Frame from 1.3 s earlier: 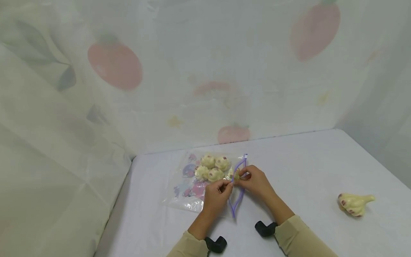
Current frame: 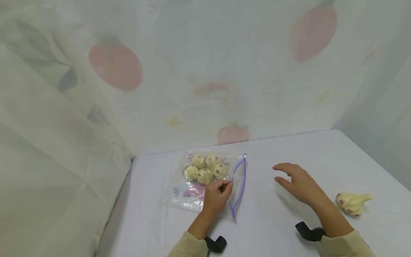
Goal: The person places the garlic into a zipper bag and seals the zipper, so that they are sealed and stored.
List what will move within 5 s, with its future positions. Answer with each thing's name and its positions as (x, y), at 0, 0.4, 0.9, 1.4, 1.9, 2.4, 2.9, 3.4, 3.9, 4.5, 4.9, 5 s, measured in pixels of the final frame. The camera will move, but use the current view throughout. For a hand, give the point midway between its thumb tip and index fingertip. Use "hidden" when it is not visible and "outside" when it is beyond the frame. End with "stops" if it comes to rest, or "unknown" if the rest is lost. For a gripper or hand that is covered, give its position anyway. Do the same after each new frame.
garlic bulb: (351, 203) (351, 203) (349, 202) (338, 196) (336, 195) (332, 190) (307, 177) (267, 171) (248, 176) (241, 174) (238, 174) (236, 174)
right hand: (271, 174) (330, 177) (347, 189) (338, 190) (331, 191) (329, 188) (299, 175) (260, 170) (241, 175) (237, 174) (234, 177) (234, 178)

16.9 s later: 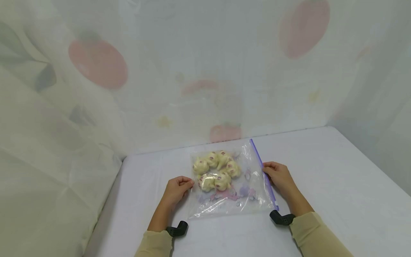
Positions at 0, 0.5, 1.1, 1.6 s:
left hand: (189, 183) (188, 184) (189, 184) (175, 166)
right hand: (258, 168) (260, 168) (260, 168) (268, 162)

